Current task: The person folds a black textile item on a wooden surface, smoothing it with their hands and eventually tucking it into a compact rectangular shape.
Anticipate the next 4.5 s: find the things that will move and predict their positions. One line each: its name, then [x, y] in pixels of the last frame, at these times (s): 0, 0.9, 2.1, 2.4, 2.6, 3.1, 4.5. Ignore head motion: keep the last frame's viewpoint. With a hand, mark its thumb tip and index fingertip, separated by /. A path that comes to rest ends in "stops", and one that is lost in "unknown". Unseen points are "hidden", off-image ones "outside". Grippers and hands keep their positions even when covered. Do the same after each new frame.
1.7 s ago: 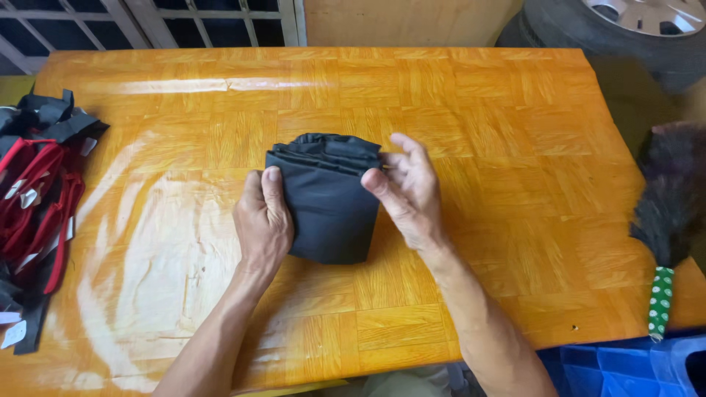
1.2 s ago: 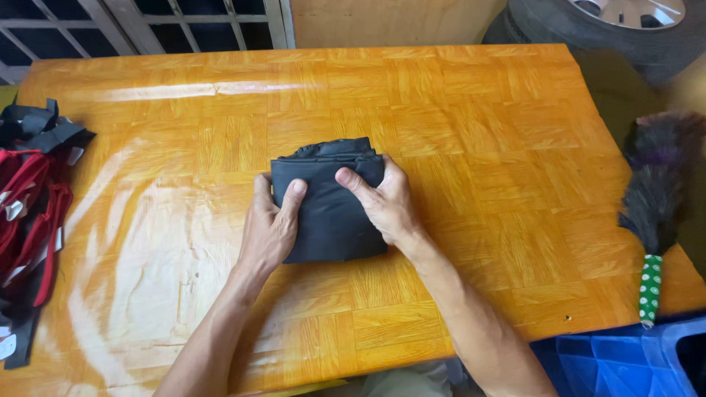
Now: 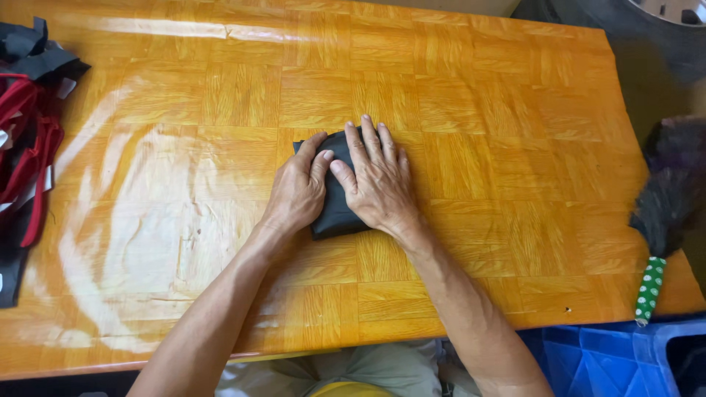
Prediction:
left hand: [328, 148]/[327, 129] [315, 198]/[301, 190] [317, 218]/[315, 225] [324, 213]/[316, 216] [322, 214]/[314, 216] [308, 178]/[296, 181] [390, 217]/[392, 156]
right hand: [334, 163]/[347, 126] [313, 159]/[317, 136] [314, 163]/[317, 138] [314, 162]/[317, 138] [313, 162]/[317, 137] [318, 159]/[317, 135] [426, 120]/[402, 103]

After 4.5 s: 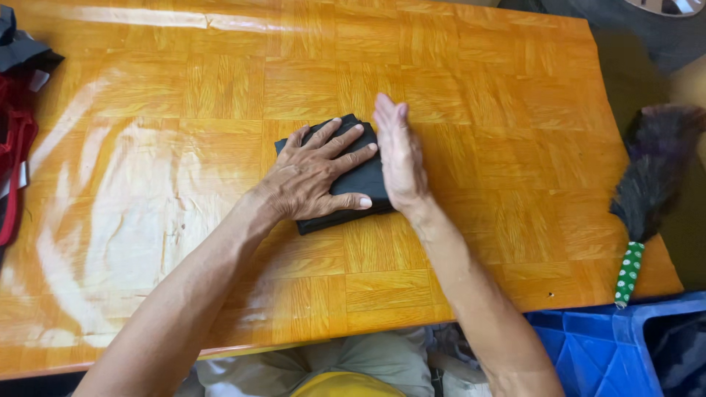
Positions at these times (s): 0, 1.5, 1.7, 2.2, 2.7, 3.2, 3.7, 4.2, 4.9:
folded black textile: [340, 174] [335, 173] [336, 174] [329, 173] [336, 158] [363, 146] [336, 136] [344, 144] [310, 233]
left hand: [374, 207]/[376, 146] [362, 190]/[372, 149] [363, 192]/[371, 149] [352, 179]/[370, 147] [338, 161]/[341, 113] [319, 127]/[263, 100] [314, 138]/[277, 98] [299, 107]/[258, 82] [334, 176]/[324, 168]
right hand: [408, 108]/[384, 92] [398, 202]/[393, 177] [398, 203]/[392, 182] [356, 161]/[363, 131] [334, 181]/[348, 152] [361, 175]/[378, 148] [315, 208]/[351, 138] [378, 147]/[376, 125] [332, 190]/[308, 164]

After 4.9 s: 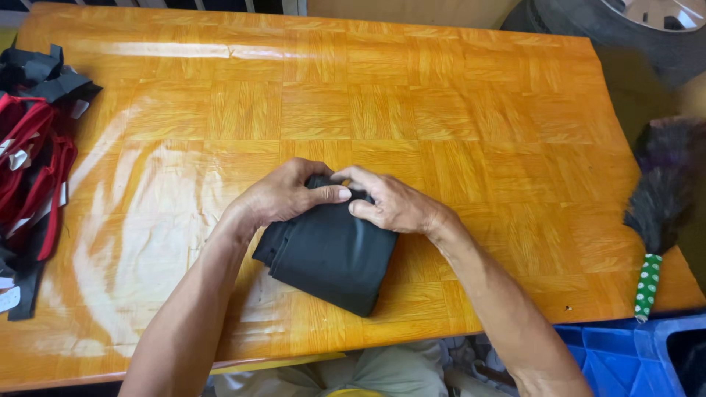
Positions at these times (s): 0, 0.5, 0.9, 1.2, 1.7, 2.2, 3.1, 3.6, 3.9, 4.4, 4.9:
folded black textile: [329, 247] [361, 192] [349, 216] [348, 161] [359, 184] [376, 187] [356, 191] [356, 185] [355, 168] [345, 151] [339, 175]
left hand: [351, 192]/[341, 185] [350, 157]/[341, 141] [348, 207]/[336, 182] [354, 164]/[333, 142] [353, 152]/[336, 154] [367, 189]/[350, 168] [321, 153]/[324, 136] [317, 151]/[323, 133] [322, 149]/[319, 124] [329, 142]/[254, 75] [346, 161]/[302, 114]
right hand: [349, 206]/[327, 181] [399, 99]/[386, 134] [295, 145]/[322, 143] [411, 119]/[414, 92] [386, 110]/[403, 113] [336, 169]/[343, 152] [347, 162]/[349, 132] [316, 184]/[328, 141] [318, 210]/[337, 153] [359, 166]/[364, 119] [386, 133]/[376, 135]

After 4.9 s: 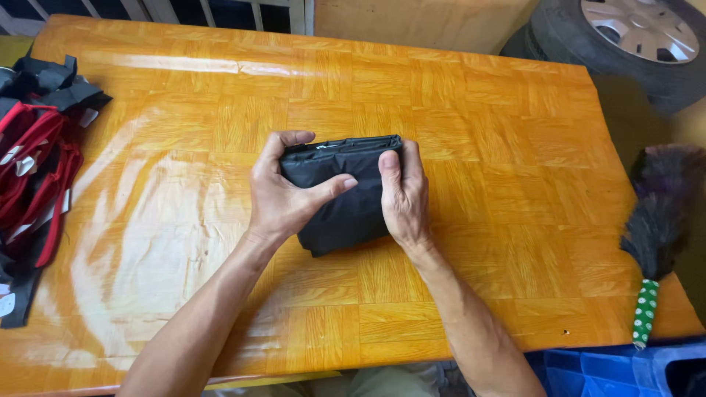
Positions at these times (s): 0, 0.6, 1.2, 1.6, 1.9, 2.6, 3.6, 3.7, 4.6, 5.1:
folded black textile: [344, 193] [342, 214] [337, 212] [298, 206] [229, 210] [185, 222] [200, 229] [230, 228] [313, 264] [354, 263]
black pouch with red zipper: outside outside outside outside outside outside [64, 171] [110, 199] [185, 232] [257, 212]
left hand: [351, 180]/[310, 132] [338, 165]/[324, 122] [357, 194]/[338, 159] [302, 182]/[283, 150] [217, 186]/[193, 156] outside [3, 238]/[43, 230] [57, 277]/[94, 263] [172, 255]/[194, 227] [286, 228]/[302, 218]
right hand: [391, 153]/[381, 154] [363, 152]/[372, 180] [359, 152]/[371, 174] [308, 141]/[330, 156] [222, 143]/[257, 152] [150, 157]/[203, 165] [158, 162]/[207, 173] [183, 166]/[230, 176] [282, 202]/[306, 214] [322, 200]/[343, 213]

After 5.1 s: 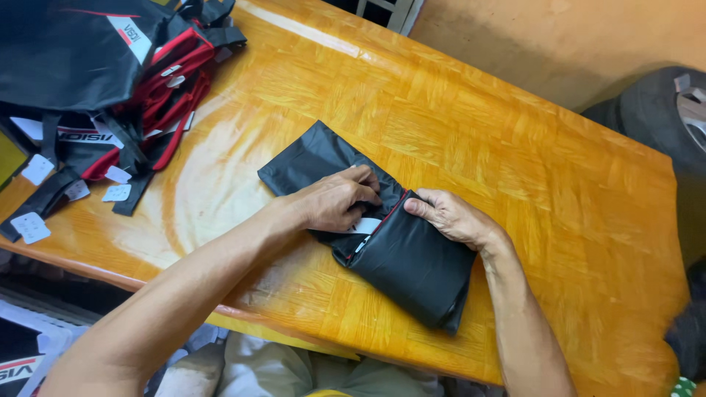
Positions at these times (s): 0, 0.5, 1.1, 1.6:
folded black textile: [414, 264] [468, 253] [471, 250] [492, 239]
black pouch with red zipper: [329, 187] [377, 170] [376, 157] [398, 167]
left hand: [364, 210]/[381, 207] [431, 191]/[426, 191] [435, 182]/[432, 179] [455, 182]/[470, 172]
right hand: [404, 196]/[416, 214] [480, 190]/[481, 211] [496, 191]/[496, 213] [534, 184]/[523, 199]

